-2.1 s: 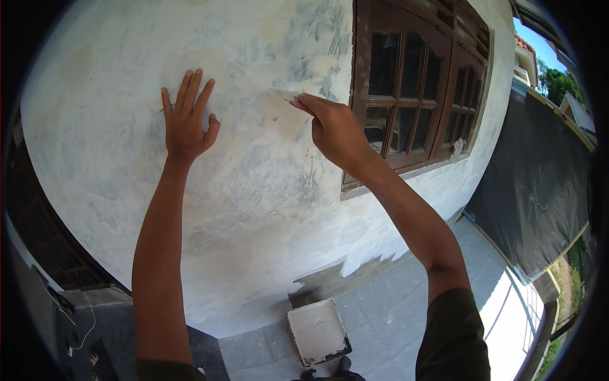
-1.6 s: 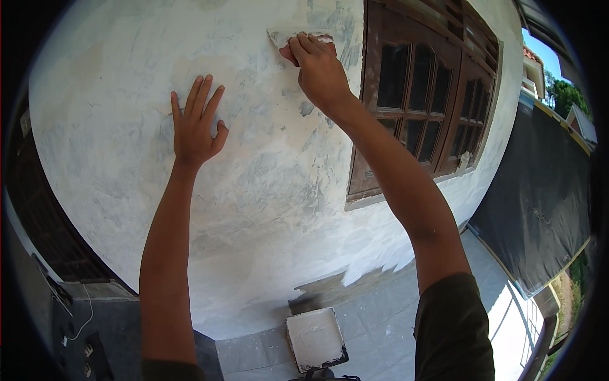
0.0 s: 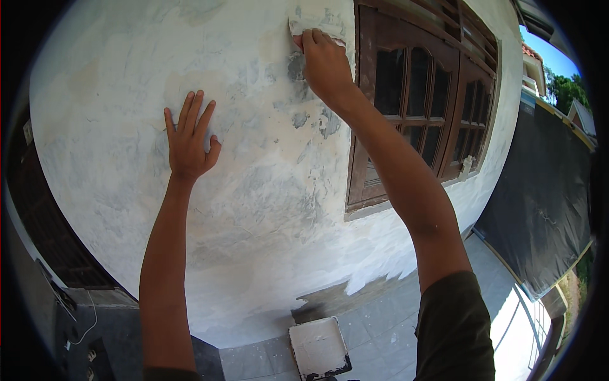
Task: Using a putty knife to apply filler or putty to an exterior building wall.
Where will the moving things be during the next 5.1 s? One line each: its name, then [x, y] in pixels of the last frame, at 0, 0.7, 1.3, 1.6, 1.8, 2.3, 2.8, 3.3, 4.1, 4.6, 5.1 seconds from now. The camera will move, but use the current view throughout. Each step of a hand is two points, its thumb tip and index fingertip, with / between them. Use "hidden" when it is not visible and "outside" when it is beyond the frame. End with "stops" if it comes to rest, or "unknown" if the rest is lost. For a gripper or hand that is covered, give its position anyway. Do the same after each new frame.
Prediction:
red putty knife: [312, 34] [304, 54] [310, 47] [294, 129] [294, 144] [294, 91] [304, 59] [293, 93] [296, 148] [314, 88] [330, 47]
right hand: [310, 54]/[306, 41] [312, 74]/[301, 53] [313, 76]/[308, 54] [298, 145]/[289, 120] [314, 164]/[298, 142] [290, 116]/[286, 89] [307, 89]/[304, 66] [309, 115]/[293, 98] [321, 149]/[303, 132] [318, 106]/[313, 89] [342, 69]/[326, 42]

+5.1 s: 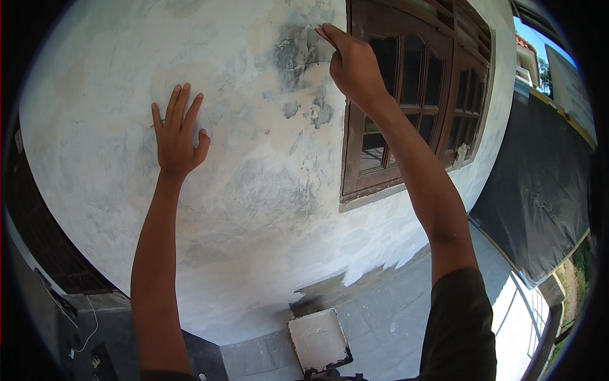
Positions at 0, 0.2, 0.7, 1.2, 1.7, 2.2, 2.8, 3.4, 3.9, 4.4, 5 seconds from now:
red putty knife: [324, 34] [317, 41] [303, 161] [320, 36] [291, 147] [294, 66] [301, 16] [298, 117] [301, 80] [308, 24] [297, 106]
right hand: [336, 56]/[319, 29] [315, 65]/[308, 39] [322, 162]/[305, 139] [314, 56]/[312, 33] [316, 157]/[294, 137] [296, 91]/[284, 63] [312, 35]/[300, 21] [320, 123]/[300, 108] [308, 104]/[292, 79] [324, 43]/[308, 26] [300, 125]/[291, 105]

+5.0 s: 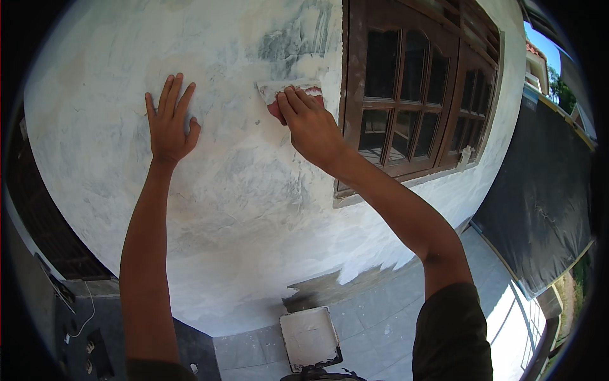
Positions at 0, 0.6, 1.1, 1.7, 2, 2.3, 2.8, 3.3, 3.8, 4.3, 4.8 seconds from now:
red putty knife: [288, 98] [279, 45] [280, 30] [279, 139] [272, 54] [273, 112] [278, 37] [275, 137] [276, 16] [280, 108] [296, 32]
right hand: [291, 118]/[283, 97] [280, 70]/[269, 44] [298, 50]/[283, 41] [297, 144]/[282, 136] [276, 72]/[266, 50] [273, 135]/[265, 110] [275, 55]/[267, 38] [289, 150]/[274, 135] [278, 25]/[275, 24] [281, 130]/[273, 106] [305, 54]/[296, 26]

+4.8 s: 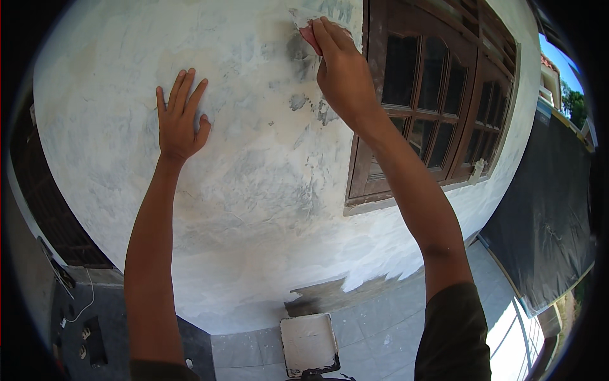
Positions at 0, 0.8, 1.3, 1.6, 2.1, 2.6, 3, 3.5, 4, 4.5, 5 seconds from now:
red putty knife: [316, 31] [295, 126] [300, 55] [298, 119] [346, 43] outside [321, 30] [316, 127] [324, 29] [313, 137] [318, 125]
right hand: [323, 54]/[315, 25] [313, 139]/[297, 130] [297, 77]/[292, 51] [297, 142]/[291, 116] [357, 46]/[342, 31] [343, 2]/outside [322, 56]/[307, 31] [325, 153]/[306, 129] [345, 48]/[324, 28] [314, 163]/[300, 138] [315, 152]/[303, 126]

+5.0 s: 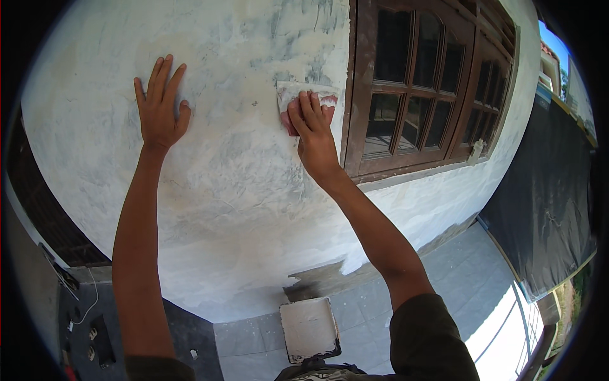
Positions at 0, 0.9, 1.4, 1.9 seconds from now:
red putty knife: [306, 103] [292, 183] [297, 89] [302, 127]
right hand: [305, 132]/[291, 104] [297, 201]/[282, 182] [297, 114]/[284, 85] [312, 149]/[296, 120]

